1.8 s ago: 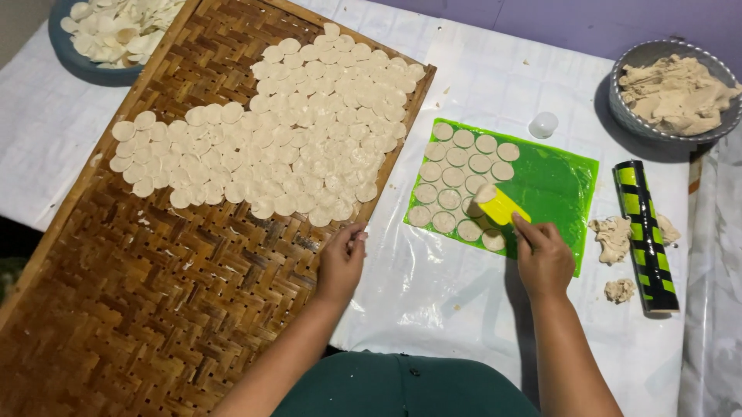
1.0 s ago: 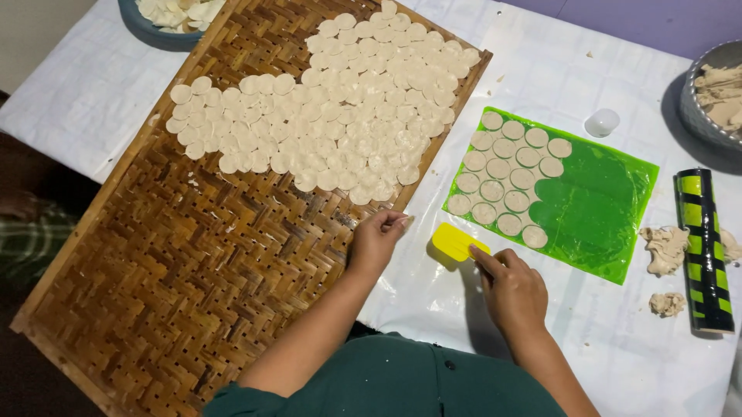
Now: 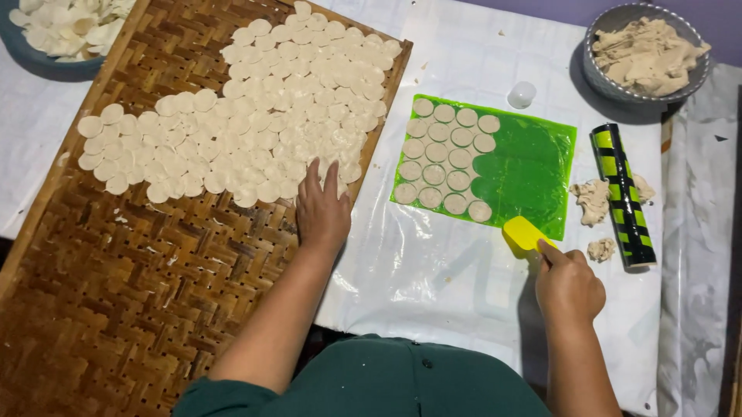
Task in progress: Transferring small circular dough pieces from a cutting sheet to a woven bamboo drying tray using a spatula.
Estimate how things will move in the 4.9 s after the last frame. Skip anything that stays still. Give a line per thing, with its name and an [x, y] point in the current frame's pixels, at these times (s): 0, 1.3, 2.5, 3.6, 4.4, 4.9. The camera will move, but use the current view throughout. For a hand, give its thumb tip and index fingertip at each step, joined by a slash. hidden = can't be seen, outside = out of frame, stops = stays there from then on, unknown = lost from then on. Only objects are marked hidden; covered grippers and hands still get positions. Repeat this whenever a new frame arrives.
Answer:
yellow plastic spatula: [531, 239] [457, 243] [452, 244] [519, 159] [510, 149] [443, 206]
round dough piece: [479, 211] [430, 230] [322, 212] stops
round dough piece: [485, 142] [485, 142] [485, 142] [485, 142] [491, 132] [408, 197]
left hand: [347, 196]/[336, 162] [405, 224]/[418, 228] [310, 209]/[311, 202] [396, 243]/[400, 229] [389, 239]/[393, 228] [382, 192]/[406, 202]
right hand: [542, 257]/[541, 244] [480, 263]/[471, 245] [472, 267]/[465, 251] [533, 172]/[527, 170] [519, 169]/[520, 158] [469, 224]/[459, 206]

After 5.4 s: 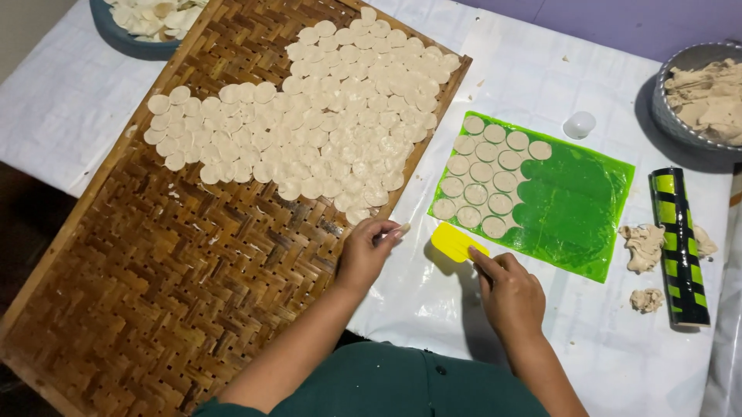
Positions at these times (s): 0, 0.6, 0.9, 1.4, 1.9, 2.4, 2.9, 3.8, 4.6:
yellow plastic spatula: [459, 246] [484, 248] [496, 247] [558, 192] [557, 170] [559, 161] [448, 240] [457, 246] [513, 224]
round dough piece: [400, 231] [322, 207] stops
round dough piece: [540, 151] [540, 151] [540, 151] [540, 151] [540, 151] [545, 141] [418, 231] [359, 229] [297, 205]
left hand: [399, 233]/[399, 228] [318, 213]/[317, 200] [317, 214]/[308, 194] [392, 249]/[395, 227] [404, 260]/[412, 244] [405, 252]/[411, 239] [403, 224]/[413, 228] [355, 229]/[357, 225] [291, 200]/[290, 192]
right hand: [479, 273]/[472, 254] [500, 273]/[496, 257] [512, 272]/[510, 256] [571, 208]/[563, 199] [571, 183]/[563, 182] [562, 185]/[565, 172] [473, 262]/[458, 242] [476, 272]/[468, 252] [527, 248]/[525, 234]

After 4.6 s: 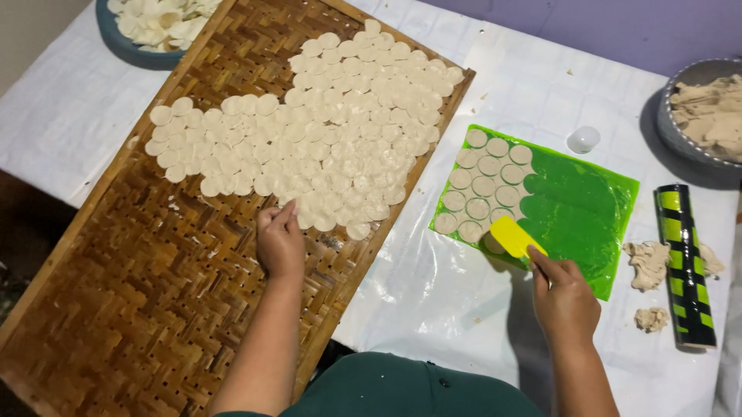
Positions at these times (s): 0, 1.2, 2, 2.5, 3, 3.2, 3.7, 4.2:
yellow plastic spatula: [518, 241] [573, 210] [562, 229] [553, 219] [608, 289] [578, 224] [553, 170] [545, 163]
small dough scrap: [523, 190] [547, 198] [535, 220] [545, 198] hidden hidden hidden hidden
left hand: [294, 213]/[293, 205] [414, 271]/[422, 262] [415, 271]/[422, 263] [415, 271]/[423, 263] [420, 273]/[427, 265] [419, 273]/[428, 264] stops
right hand: [533, 266]/[531, 252] [580, 226]/[578, 214] [573, 251]/[571, 237] [564, 240]/[565, 228] [617, 300]/[609, 301] [591, 246]/[592, 232] [564, 179]/[560, 182] [552, 180]/[551, 171]

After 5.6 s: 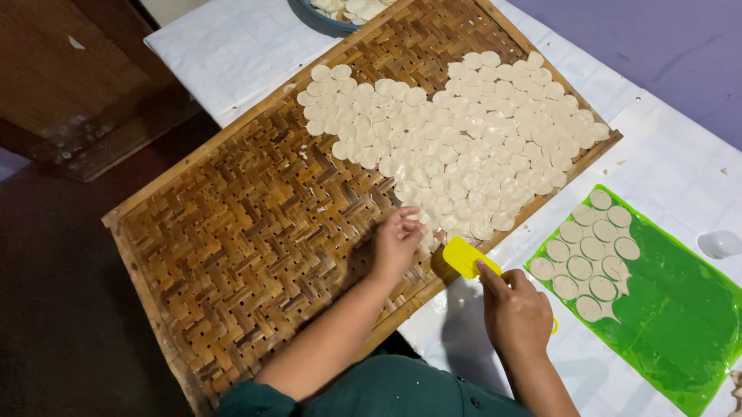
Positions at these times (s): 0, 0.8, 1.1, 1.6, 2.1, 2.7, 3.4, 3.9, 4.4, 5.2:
yellow plastic spatula: [471, 261] [497, 277] [499, 279] [623, 308] [692, 333] stops
round dough piece: [413, 217] [318, 129] [322, 126] [311, 114] stops
bunch of dough trimmings: hidden hidden hidden hidden [630, 294] [676, 275] [650, 312] [648, 313] [637, 304] hidden
left hand: [423, 229]/[417, 209] [319, 141]/[313, 123] [319, 143]/[309, 118] [447, 259]/[439, 217] [464, 289]/[463, 246] stops
right hand: [488, 287]/[479, 267] [513, 304]/[511, 287] [515, 306]/[514, 289] [626, 333]/[632, 322] [638, 316]/[650, 304] [693, 283]/[684, 281] [617, 313]/[625, 315] [626, 321]/[635, 312] [640, 303]/[640, 301] [594, 284]/[603, 284]

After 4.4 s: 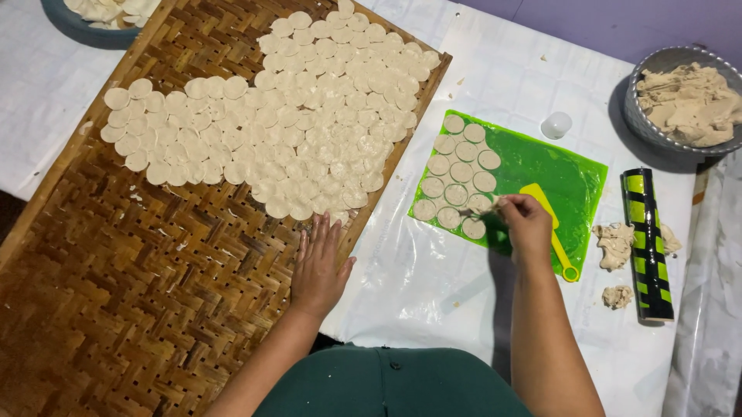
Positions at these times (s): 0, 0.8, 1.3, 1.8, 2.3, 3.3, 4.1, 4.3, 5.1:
yellow plastic spatula: [544, 208] [544, 208] [544, 208] [544, 208] [544, 208] [544, 208] [518, 182] [515, 175] [492, 166]
round dough piece: [489, 160] [489, 160] [489, 160] [489, 160] [489, 160] [489, 160] [489, 160] [489, 160] [473, 149]
bunch of dough trimmings: [497, 205] hidden hidden [599, 229] [586, 231] stops
left hand: [353, 257]/[335, 218] [352, 256]/[333, 218] [351, 256]/[333, 218] [350, 257]/[332, 219] [351, 256]/[333, 219] [352, 256]/[334, 220] [349, 254]/[331, 218] [349, 255]/[331, 218] [340, 232]/[332, 208]
right hand: [500, 202]/[501, 200] [460, 202]/[466, 200] [600, 219]/[608, 220] [615, 232]/[616, 226] [603, 230]/[601, 226] [633, 242]/[637, 231] [526, 196]/[528, 191] [521, 182]/[537, 187] [501, 188]/[497, 170]

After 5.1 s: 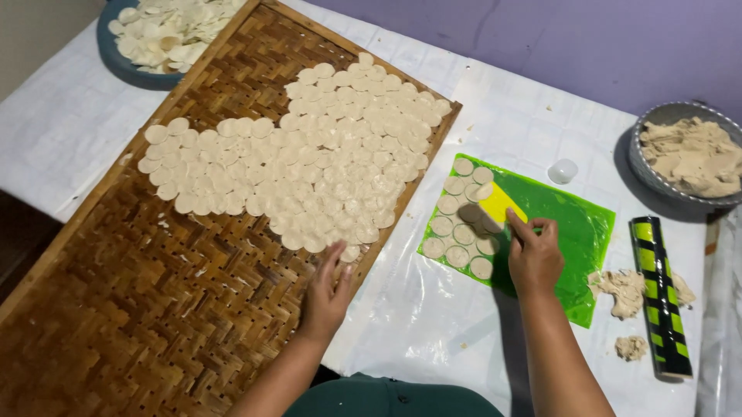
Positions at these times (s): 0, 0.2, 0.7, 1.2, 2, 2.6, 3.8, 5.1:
yellow plastic spatula: [502, 208] [426, 238] [385, 248] [433, 258] [416, 261] [409, 270] [418, 250] [514, 240]
round dough piece: [483, 191] [395, 230] [314, 232] [148, 165] [144, 143] stops
left hand: [354, 267]/[347, 243] [348, 241]/[375, 247] [313, 232]/[312, 229] [133, 181]/[135, 159] [115, 154]/[117, 161] [107, 138]/[110, 153] [124, 156]/[109, 156] [399, 285]/[400, 260]
right hand: [511, 230]/[507, 213] [447, 258]/[432, 241] [405, 268]/[389, 254] [453, 279]/[437, 262] [398, 288]/[401, 280] [391, 305]/[390, 287] [421, 273]/[425, 255] [524, 259]/[526, 246]

